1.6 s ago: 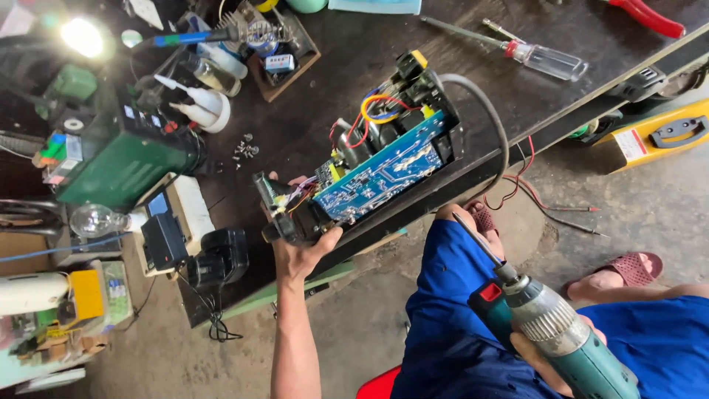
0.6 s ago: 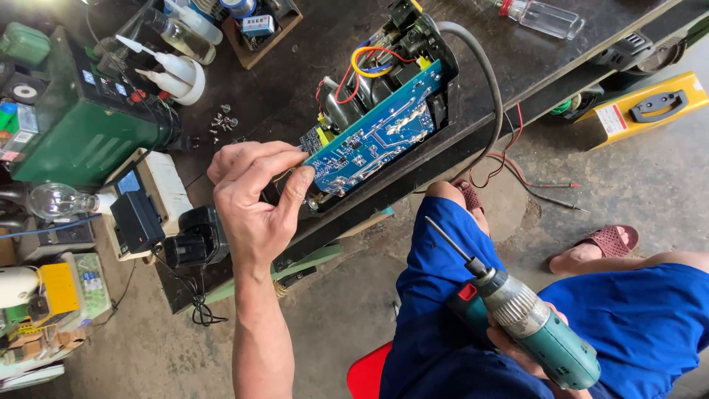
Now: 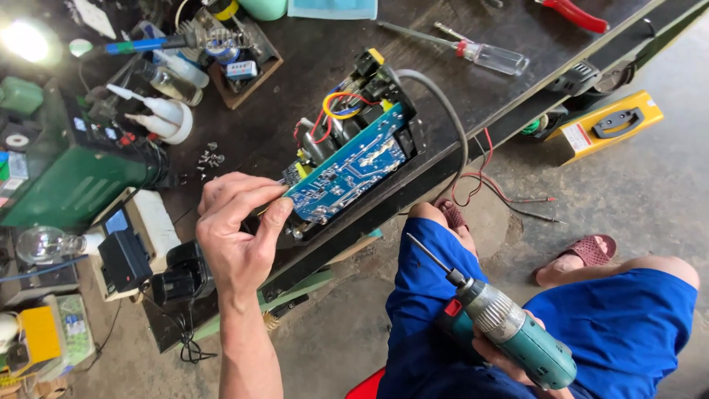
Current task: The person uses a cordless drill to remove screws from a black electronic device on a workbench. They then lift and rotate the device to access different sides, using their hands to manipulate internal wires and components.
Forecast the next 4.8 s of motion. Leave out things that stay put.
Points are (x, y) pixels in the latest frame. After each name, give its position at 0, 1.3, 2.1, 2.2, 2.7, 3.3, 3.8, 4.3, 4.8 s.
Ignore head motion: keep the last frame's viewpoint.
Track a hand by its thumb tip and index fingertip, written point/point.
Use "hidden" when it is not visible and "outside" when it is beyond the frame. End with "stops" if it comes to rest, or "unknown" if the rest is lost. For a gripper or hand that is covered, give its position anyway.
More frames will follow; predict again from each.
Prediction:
opened black electronic device with blue circuit board: (335, 155) (338, 161) (320, 170) (323, 167) (324, 169) (328, 165) stops
teal cordless drill: (504, 325) (511, 328) (498, 286) (490, 286) (477, 283) (482, 286) (484, 281) (491, 276) (483, 283)
left hand: (288, 196)/(286, 192) (291, 202)/(288, 199) (403, 142)/(395, 112) (397, 144)/(396, 114) (403, 136)/(398, 117) (406, 129)/(398, 118) (411, 125)/(400, 118) (416, 122)/(401, 116) (410, 125)/(403, 113)
right hand: (482, 334)/(507, 313) (471, 294)/(513, 283) (481, 284)/(481, 280) (514, 277)/(453, 274) (480, 287)/(445, 257) (455, 301)/(459, 264) (482, 271)/(477, 243) (494, 271)/(484, 275) (477, 292)/(483, 259)

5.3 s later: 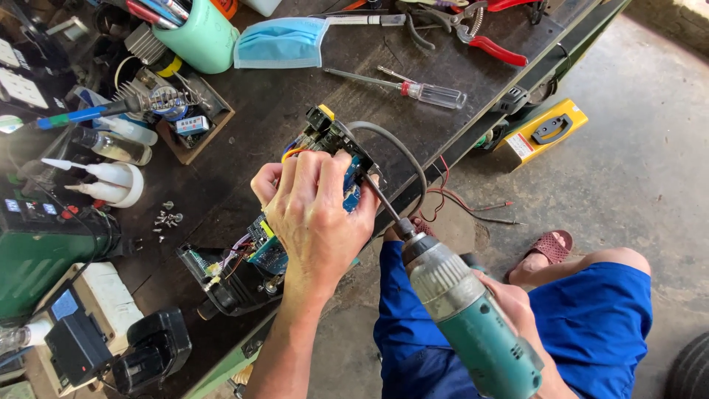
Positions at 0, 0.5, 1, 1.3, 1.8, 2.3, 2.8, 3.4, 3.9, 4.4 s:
teal cordless drill: (460, 307) (458, 309) (476, 306) (479, 302) (473, 302) (473, 300) (473, 297) (467, 295) (464, 294) (452, 302)
left hand: (356, 172)/(347, 165) (357, 173)/(345, 167) (360, 173)/(349, 166) (363, 170)/(350, 165) (363, 171)/(350, 166) (362, 169)/(351, 164) (355, 179)/(348, 158) (343, 164)/(371, 164) (346, 165)/(366, 168) (356, 165)/(361, 170)
right hand: (447, 318)/(450, 293) (457, 314)/(441, 288) (468, 291)/(456, 255) (472, 293)/(458, 273) (465, 295)/(467, 298) (467, 295)/(459, 287) (468, 297)/(457, 275) (458, 293)/(455, 282) (452, 291)/(455, 288) (447, 295)/(437, 268)

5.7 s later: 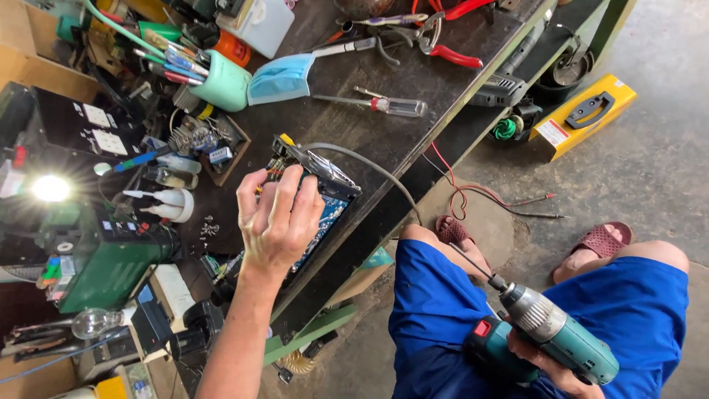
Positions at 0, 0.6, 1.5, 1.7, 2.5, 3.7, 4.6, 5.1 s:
opened black electronic device with blue circuit board: (290, 222) (291, 218) (270, 221) (270, 221) (270, 221) (274, 219) (273, 226) (265, 228)
teal cordless drill: (545, 332) (559, 332) (569, 313) (519, 303) (363, 271) (374, 229) stops
left hand: (308, 182)/(312, 179) (313, 180)/(301, 188) (151, 254)/(145, 256) (207, 269)/(206, 261) (209, 290)/(206, 277) (267, 252)/(258, 245) (267, 260)/(263, 254) (265, 267)/(249, 256)
right hand: (517, 396)/(515, 365) (526, 341)/(522, 315) (554, 334)/(547, 307) unknown

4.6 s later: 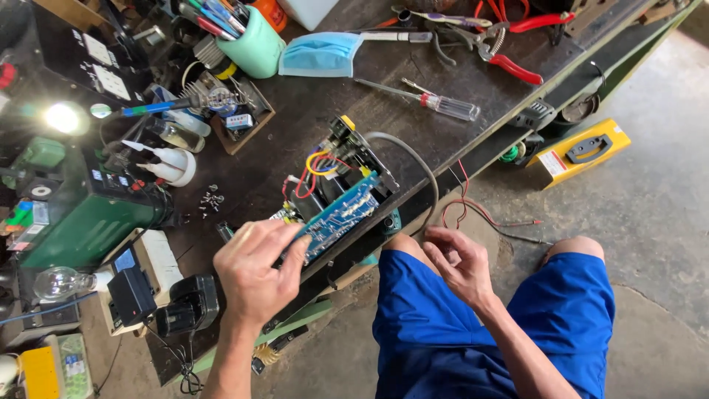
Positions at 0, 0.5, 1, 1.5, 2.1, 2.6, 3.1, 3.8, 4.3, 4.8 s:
opened black electronic device with blue circuit board: (321, 199) (316, 199) (309, 202) (336, 183) (330, 182) (338, 166) (334, 164) (317, 185) (311, 183) (300, 184)
left hand: (310, 235)/(306, 228) (312, 242)/(294, 227) (254, 219)/(256, 184) (313, 119)/(326, 108) (282, 211)/(273, 190) (355, 265)/(307, 248) (384, 230)/(297, 229) (359, 236)/(280, 252) (341, 246)/(259, 241) (308, 262)/(224, 222)
right hand: (426, 243)/(426, 229) (385, 119)/(352, 106) (374, 212)/(358, 158) (350, 279)/(392, 221) (376, 269)/(383, 233) (389, 220)/(378, 219) (363, 224)/(374, 227) (384, 239)/(390, 244) (363, 247)/(366, 247) (407, 254)/(402, 258)

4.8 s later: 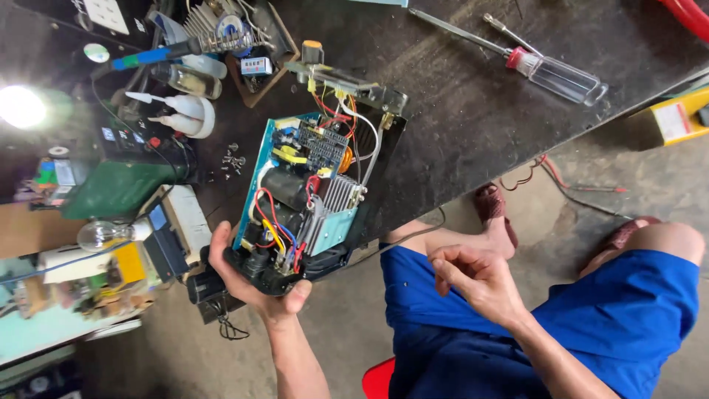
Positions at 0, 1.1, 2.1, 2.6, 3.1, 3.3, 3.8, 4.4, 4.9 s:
opened black electronic device with blue circuit board: (310, 183) (306, 184) (307, 202) (307, 209) (311, 211) (310, 208) (315, 208) (327, 207) (322, 204)
teal cordless drill: hidden hidden (437, 204) (516, 243) (644, 312) (595, 337) (507, 335) (547, 336) (536, 240)
left hand: (315, 282)/(223, 225) (288, 272)/(215, 216) (302, 283)/(226, 250) (303, 285)/(227, 253) (307, 282)/(222, 259) (309, 281)/(209, 261) (282, 281)/(194, 250) (257, 205)/(264, 219) (244, 196)/(261, 207)
right hand: (436, 263)/(430, 266) (421, 217)/(423, 198) (410, 196)/(405, 192) (495, 239)/(495, 233) (638, 322)/(637, 284) (572, 354)/(564, 309) (488, 345)/(492, 318) (507, 351)/(507, 342) (531, 219)/(505, 223)

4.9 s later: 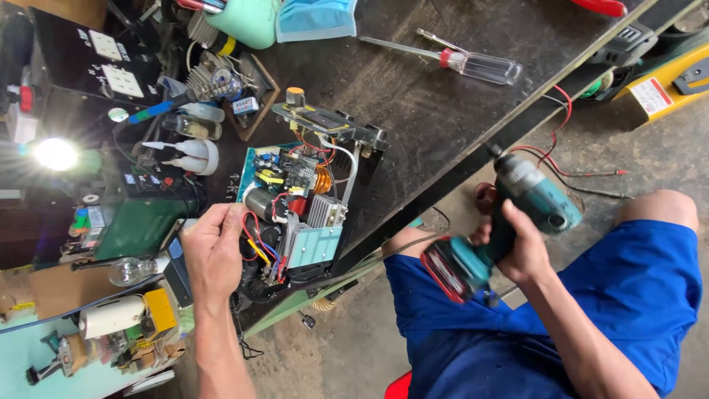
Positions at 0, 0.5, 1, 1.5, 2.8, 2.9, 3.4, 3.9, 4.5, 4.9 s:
opened black electronic device with blue circuit board: (301, 205) (302, 201) (296, 201) (281, 209) (284, 208) (284, 213) (287, 214) (288, 207) (278, 203) (267, 209)
teal cordless drill: (510, 216) (470, 177) (473, 173) (461, 183) stops
left hand: (235, 206)/(251, 215) (240, 207)/(253, 215) (240, 209)/(248, 214) (279, 307)/(236, 263) (284, 285)/(234, 276) (286, 285)/(233, 278) (287, 289)/(225, 257) (295, 291)/(250, 258) (273, 292)/(216, 257) (264, 286)/(215, 270)
right hand: (507, 200)/(487, 210) (451, 153)/(425, 154) (430, 174)/(425, 191) (418, 193)/(408, 200) (312, 256)/(310, 247) (292, 264)/(295, 248) (278, 289)/(270, 279) (310, 257)/(312, 254) (218, 273)/(223, 266) (242, 262)/(235, 261)

